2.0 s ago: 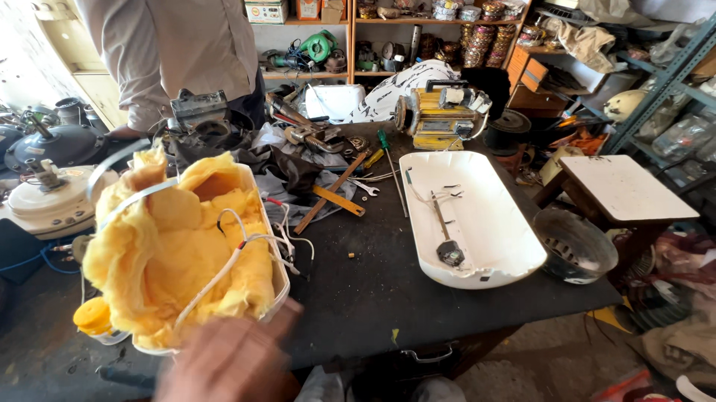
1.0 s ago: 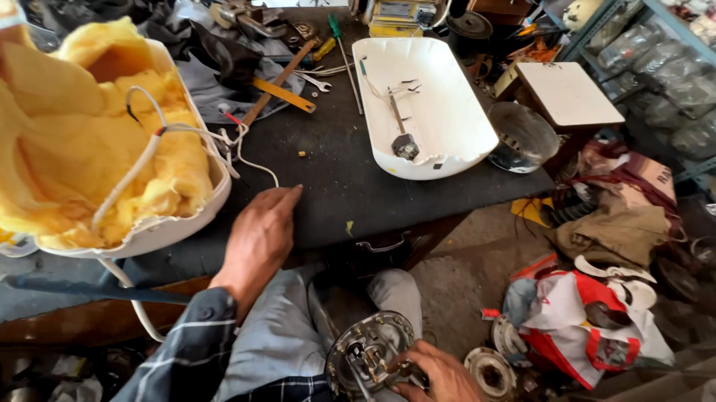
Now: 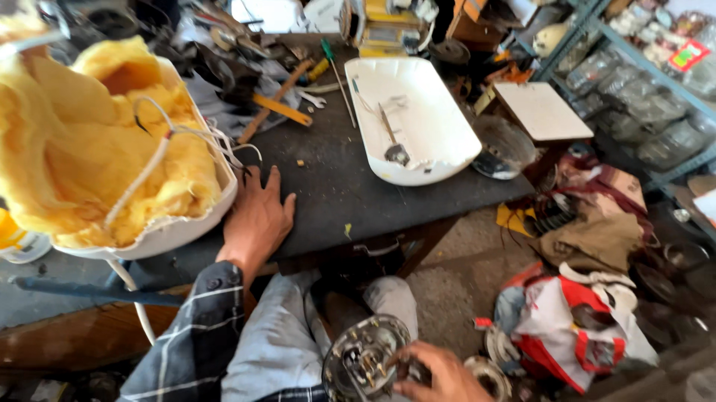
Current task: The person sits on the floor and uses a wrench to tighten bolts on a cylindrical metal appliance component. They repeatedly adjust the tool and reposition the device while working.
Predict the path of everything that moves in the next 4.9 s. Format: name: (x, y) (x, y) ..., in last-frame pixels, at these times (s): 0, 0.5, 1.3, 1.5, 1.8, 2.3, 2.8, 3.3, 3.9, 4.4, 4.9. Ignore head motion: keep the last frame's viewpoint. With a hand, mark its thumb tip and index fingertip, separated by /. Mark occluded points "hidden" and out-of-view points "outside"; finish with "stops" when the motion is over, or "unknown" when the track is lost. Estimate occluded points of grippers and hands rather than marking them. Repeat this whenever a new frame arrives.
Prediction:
cylindrical steel heater tank with flange and pipes: (354, 335) (350, 354) (350, 354) (350, 354) (350, 354) (350, 354) (350, 354) (350, 354) (341, 346) (346, 339) (341, 334)
steel combination wrench with ring end: hidden (260, 224) (289, 274) (316, 265) (352, 269) (362, 300) (371, 298) (355, 296) (426, 318) (444, 342) (401, 381)
small steel open-ended wrench: (389, 374) (430, 300) (358, 309) (359, 306) (358, 302) (370, 331) (349, 303) (337, 306) (358, 319) (364, 325) (365, 328)
left hand: (293, 198)/(275, 166) (274, 270)/(306, 235) (300, 294)/(294, 254) (327, 284)/(321, 246) (358, 271)/(347, 235) (352, 325)/(341, 276) (358, 317)/(363, 313) (347, 315)/(351, 309) (378, 313)/(394, 306) (375, 325)/(398, 298) (382, 324)/(400, 292)
right hand: (401, 385)/(395, 362) (431, 309)/(419, 300) (356, 308)/(345, 293) (361, 306)/(356, 272) (359, 315)/(363, 271) (357, 319)/(360, 276) (375, 313)/(382, 286) (360, 315)/(347, 271) (434, 306)/(440, 288) (473, 339)/(472, 334) outside

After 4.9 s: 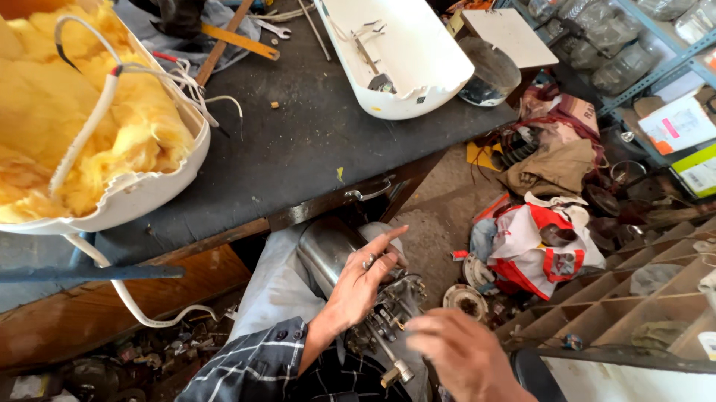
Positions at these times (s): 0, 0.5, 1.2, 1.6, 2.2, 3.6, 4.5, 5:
cylindrical steel heater tank with flange and pipes: (349, 274) (344, 273) (350, 305) (354, 314) (358, 317) (362, 306) stops
steel combination wrench with ring end: (414, 308) (408, 309) (429, 350) (426, 358) (419, 351) (430, 343) stops
small steel open-ended wrench: (373, 265) (372, 265) (386, 325) (409, 291) (409, 265) (430, 271) (394, 295) (401, 313)
left hand: (391, 257)/(403, 227) (390, 254)/(402, 226) (403, 324)/(418, 271) (430, 291)/(432, 248) (427, 271)/(427, 239) (440, 279)/(447, 253) (418, 291)/(430, 276) (420, 300)/(443, 302)
right hand: (429, 349)/(420, 336) (398, 363)/(384, 340) outside/(410, 387) outside/(415, 401) outside/(412, 396) outside/(410, 387) outside/(409, 384) (427, 399)/(412, 379)

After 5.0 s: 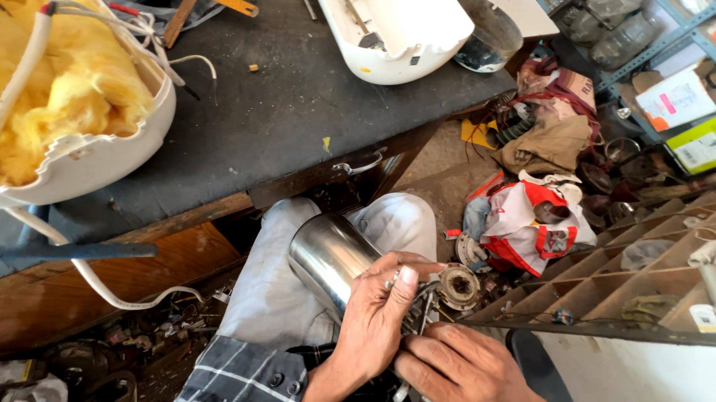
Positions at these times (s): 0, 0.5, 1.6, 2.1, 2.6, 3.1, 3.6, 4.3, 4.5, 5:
cylindrical steel heater tank with flange and pipes: (347, 274) (352, 294) hidden hidden (352, 298) (353, 311) (356, 331) (357, 318) (361, 319) (353, 318)
steel combination wrench with ring end: (425, 319) (478, 259) hidden hidden (472, 289) (478, 283) (465, 258) (520, 341) (487, 350) (475, 339)
small steel open-ended wrench: (393, 284) (422, 270) hidden hidden hidden (434, 275) (423, 276) (427, 268) (433, 262) (445, 278)
left hand: (414, 270)/(439, 273) (437, 256)/(451, 257) unknown
right hand: (419, 374)/(404, 354) (485, 243)/(474, 247) unknown

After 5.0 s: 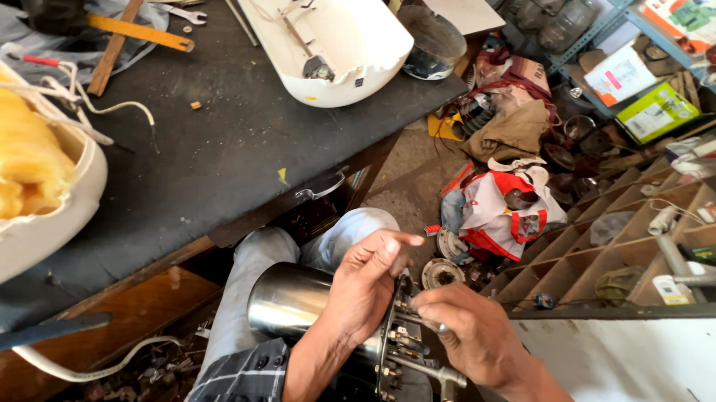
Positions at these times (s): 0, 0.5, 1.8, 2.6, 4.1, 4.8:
cylindrical steel heater tank with flange and pipes: (319, 310) (311, 308) (309, 312) (297, 313) (293, 316) (300, 315)
steel combination wrench with ring end: (425, 310) (421, 313) (417, 286) (401, 324) (432, 270) (411, 323)
small steel open-ended wrench: (394, 264) (388, 270) (380, 270) (356, 274) (364, 292) (370, 290)
left hand: (392, 241)/(414, 243) (391, 247)/(411, 240) (376, 238)/(401, 256) (335, 242)/(375, 253) (358, 266)/(382, 276) (361, 267)/(386, 276)
right hand: (427, 322)/(432, 308) (422, 321)/(427, 308) (420, 286)/(419, 281) (409, 377)/(403, 358) (452, 261)/(448, 251) (429, 395)/(423, 375)

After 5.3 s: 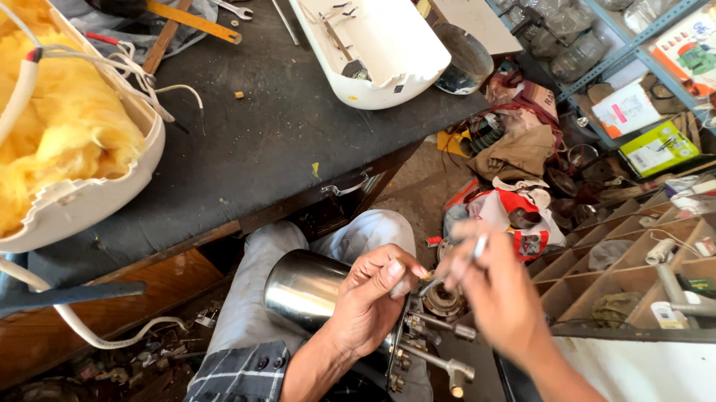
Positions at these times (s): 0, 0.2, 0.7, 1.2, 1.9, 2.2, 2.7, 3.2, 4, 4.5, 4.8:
steel combination wrench with ring end: (452, 268) (446, 264) (464, 285) (429, 323) (449, 254) (465, 320) (423, 315) (432, 317) (464, 260) (442, 344) (427, 327)
left hand: (396, 263)/(415, 275) (397, 265)/(418, 277) (398, 261)/(417, 274) (399, 260)/(418, 273) (399, 262)/(416, 273) (398, 260)/(415, 271) (402, 263)/(420, 273) (406, 270)/(423, 281) (389, 250)/(417, 260) (400, 252)/(426, 265) (399, 251)/(424, 262)
right hand: (457, 262)/(455, 237) (461, 246)/(452, 231) (507, 273)/(499, 265) (440, 386)/(426, 361) (470, 237)/(458, 230) (465, 322)/(474, 312) (432, 373)/(418, 349) (433, 315)/(429, 303) (490, 239)/(478, 233) (450, 380)/(446, 355) (434, 343)/(424, 331)

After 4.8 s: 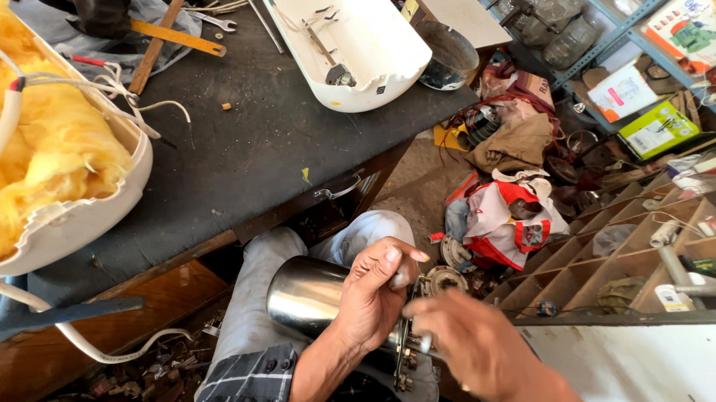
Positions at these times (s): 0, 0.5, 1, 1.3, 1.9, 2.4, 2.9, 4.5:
cylindrical steel heater tank with flange and pipes: (333, 306) (331, 306) (334, 311) (339, 318) (336, 313) (339, 325) (364, 357) outside
steel combination wrench with ring end: (425, 322) (419, 311) (436, 259) (433, 243) (470, 330) (438, 347) (514, 395) outside
small steel open-ended wrench: (399, 277) (399, 275) (407, 282) (406, 278) (406, 268) (415, 270) (454, 295) outside
left hand: (391, 248)/(417, 257) (393, 247)/(421, 256) (403, 254)/(432, 259) (401, 250)/(430, 262) (401, 232)/(429, 248) (409, 229)/(438, 247) (452, 252)/(479, 270) outside
right hand: (434, 337)/(422, 327) (421, 322)/(420, 300) (435, 260)/(437, 255) (433, 246)/(436, 242) (458, 337)/(467, 324) (457, 400)/(439, 377) (503, 385)/(493, 368) outside/(562, 390)

